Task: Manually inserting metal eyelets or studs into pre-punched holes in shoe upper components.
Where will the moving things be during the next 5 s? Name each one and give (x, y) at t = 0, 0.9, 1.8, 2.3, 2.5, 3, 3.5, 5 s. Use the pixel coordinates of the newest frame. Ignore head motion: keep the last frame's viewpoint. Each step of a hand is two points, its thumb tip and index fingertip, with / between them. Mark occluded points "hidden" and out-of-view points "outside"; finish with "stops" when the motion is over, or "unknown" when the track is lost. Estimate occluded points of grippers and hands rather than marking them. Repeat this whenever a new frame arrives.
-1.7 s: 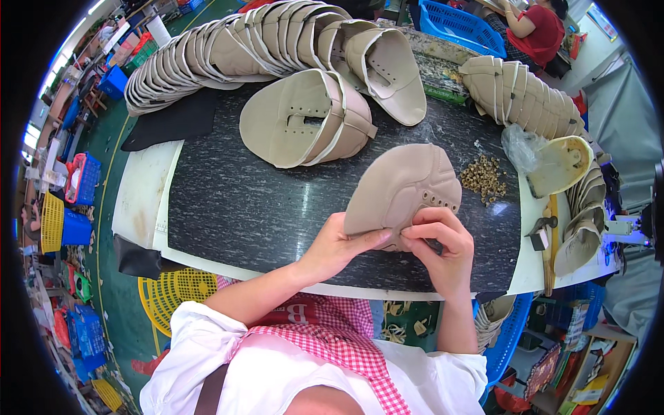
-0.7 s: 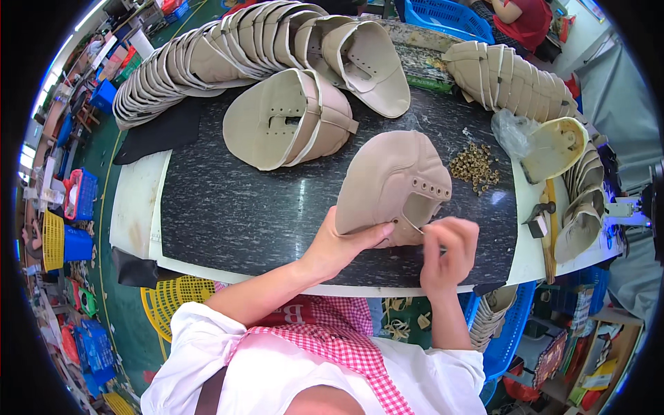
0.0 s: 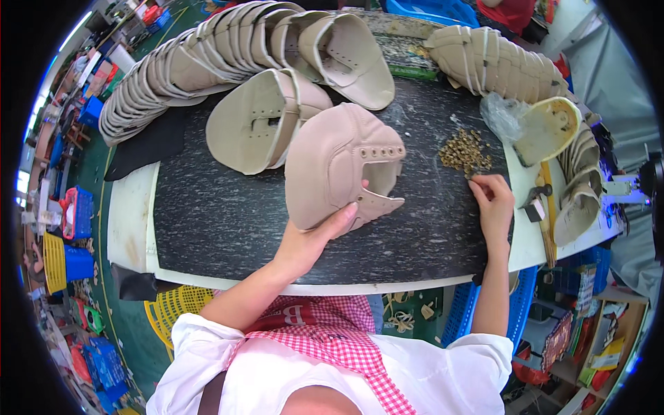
beige shoe upper: (337, 166) (316, 176) (342, 184) (349, 187) (361, 195) (348, 183) (338, 184) (358, 178)
left hand: (354, 207)/(355, 183) (336, 229)/(335, 208) (355, 235)/(355, 204) (356, 240)/(358, 211) (368, 258)/(370, 227) (368, 228)/(376, 200) (361, 226)/(365, 191) (375, 231)/(376, 206)
right hand: (473, 185)/(478, 179) (367, 198)/(370, 197) (416, 224)/(422, 220) (387, 239)/(389, 230) (391, 237)/(403, 234) (477, 186)/(481, 184) (422, 230)/(425, 219) (478, 193)/(480, 182)

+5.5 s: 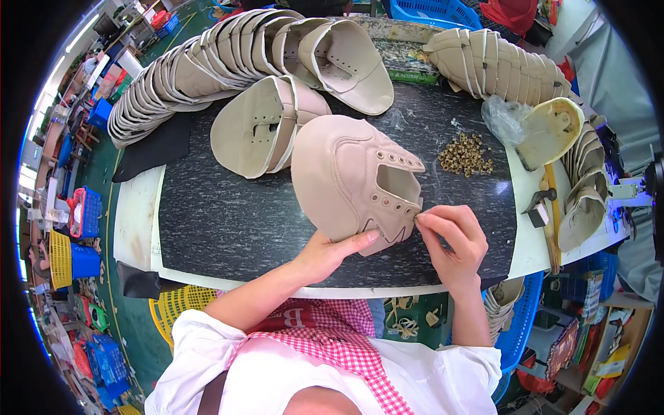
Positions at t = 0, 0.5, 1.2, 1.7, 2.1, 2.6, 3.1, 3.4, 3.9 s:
beige shoe upper: (353, 182) (356, 184) (371, 140) (370, 58) stops
beige shoe upper: (253, 127) (253, 127) (253, 127) (253, 127) (240, 115) (284, 222) (329, 233) (327, 216) (356, 222)
left hand: (373, 231)/(376, 210) (373, 244)/(375, 212) (381, 205)/(390, 165) (326, 105)/(333, 53) (243, 152)/(239, 137) (233, 194)/(255, 177) (304, 228)/(325, 203) (315, 209)/(321, 172) (343, 220)/(354, 199)
right hand: (423, 224)/(427, 217) (411, 235)/(425, 230) (433, 205)/(440, 195) (495, 153)/(497, 152) (504, 148)/(504, 146) (418, 212)/(426, 201) (365, 239)/(366, 227) (453, 185)/(462, 179) (396, 228)/(400, 219)

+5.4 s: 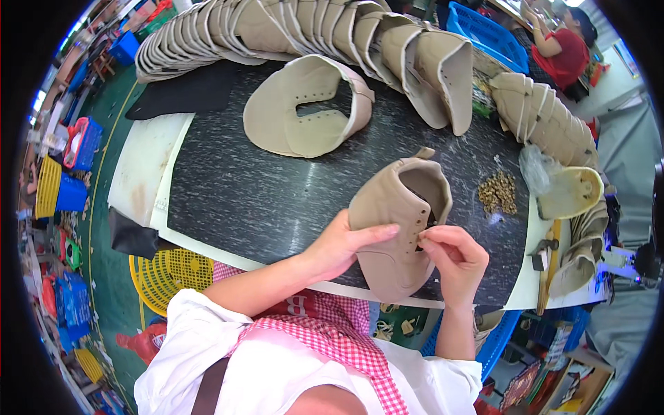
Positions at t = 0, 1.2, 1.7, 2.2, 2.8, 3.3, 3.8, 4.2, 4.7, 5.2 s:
beige shoe upper: (397, 226) (414, 228) (415, 230) (417, 221) (417, 223) (405, 179) (424, 191) (418, 195) (392, 178) (397, 188)
left hand: (396, 229)/(401, 207) (393, 233)/(396, 212) (406, 242)/(409, 221) (402, 239)/(406, 221) (405, 252)/(410, 230) (392, 233)/(396, 213) (403, 238)/(405, 206) (398, 244)/(396, 205) (394, 227)/(390, 198) (388, 240)/(383, 215)
right hand: (426, 249)/(431, 237) (472, 231)/(475, 227) (416, 254)/(424, 247) (494, 221)/(497, 217) (417, 252)/(426, 245) (497, 217)/(502, 211) (427, 241)/(431, 232) (412, 246)/(416, 237) (476, 222)/(484, 212) (411, 239)/(415, 232)

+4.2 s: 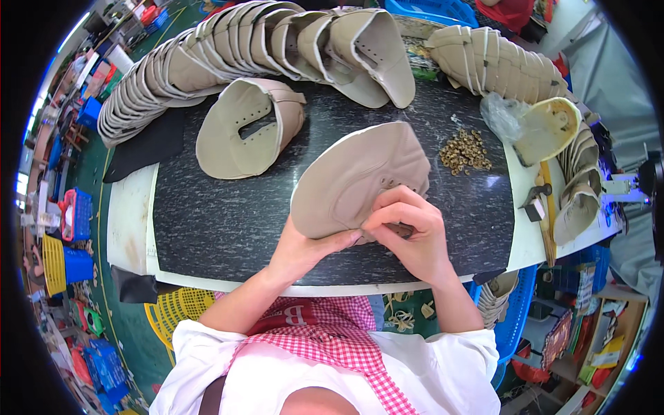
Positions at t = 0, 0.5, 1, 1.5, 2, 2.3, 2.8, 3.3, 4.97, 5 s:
beige shoe upper: (358, 178) (325, 171) (337, 178) (337, 176) (333, 175) (343, 176) (349, 181) (350, 177) (332, 204) (362, 204)
left hand: (356, 233)/(348, 195) (346, 217)/(340, 190) (346, 231)/(340, 209) (349, 226)/(344, 198) (345, 222)/(335, 190) (352, 226)/(348, 199) (357, 238)/(361, 213) (361, 222)/(364, 203) (366, 255)/(380, 229) (364, 259)/(384, 235)
right hand: (373, 231)/(372, 221) (448, 187)/(454, 175) (370, 224)/(371, 217) (449, 185)/(454, 174) (452, 206)/(455, 196) (381, 228)/(385, 217) (374, 232)/(384, 224) (436, 205)/(439, 197) (430, 224)/(422, 204) (448, 221)/(431, 197)

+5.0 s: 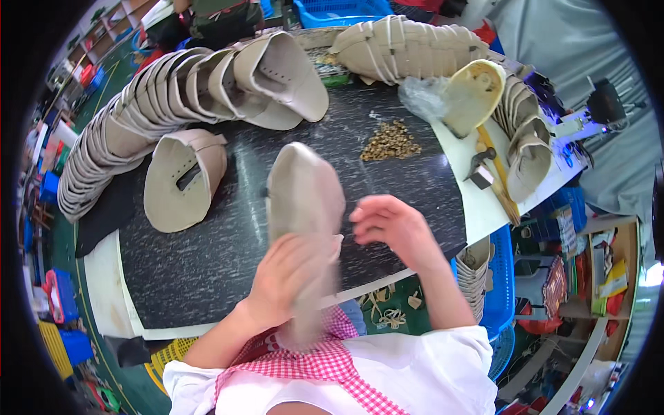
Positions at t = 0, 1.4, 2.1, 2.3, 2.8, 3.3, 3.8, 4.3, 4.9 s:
beige shoe upper: (304, 223) (287, 75) stops
beige shoe upper: (184, 178) (199, 199) (283, 250) (284, 254) (281, 234) (266, 231) (258, 217) (246, 226) (291, 249)
left hand: (317, 275)/(327, 248) (157, 228)/(165, 197) (268, 253)/(272, 217) (273, 259)/(272, 220) (255, 244)/(254, 209) (234, 228)/(243, 197) (243, 221)/(239, 183) (215, 217)/(230, 202) (280, 254)/(283, 225)
right hand: (385, 219)/(363, 200) (429, 176)/(431, 163) (311, 240)/(307, 229) (301, 249)/(298, 241) (397, 167)/(407, 151) (321, 222)/(323, 219) (289, 223)/(292, 225) (288, 236)/(291, 230) (314, 247)/(312, 238)

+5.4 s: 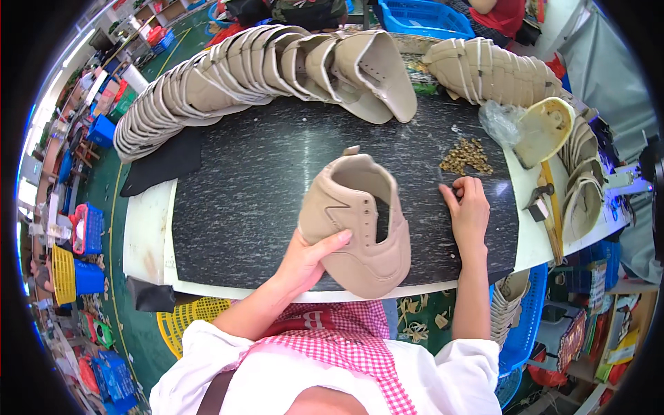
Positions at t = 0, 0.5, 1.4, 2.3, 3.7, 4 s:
beige shoe upper: (356, 225) (356, 225) (360, 219) (370, 215) (342, 188) (340, 185)
left hand: (348, 236)/(344, 202) (357, 241)/(355, 208) (353, 229)/(353, 203) (361, 239)/(367, 220) (364, 245)/(364, 209) (347, 230)/(348, 207)
right hand: (444, 185)/(458, 185) (377, 240)/(378, 229) (453, 196)/(455, 186) (485, 176)/(490, 177) (416, 203)/(419, 190) (445, 178)/(450, 172)

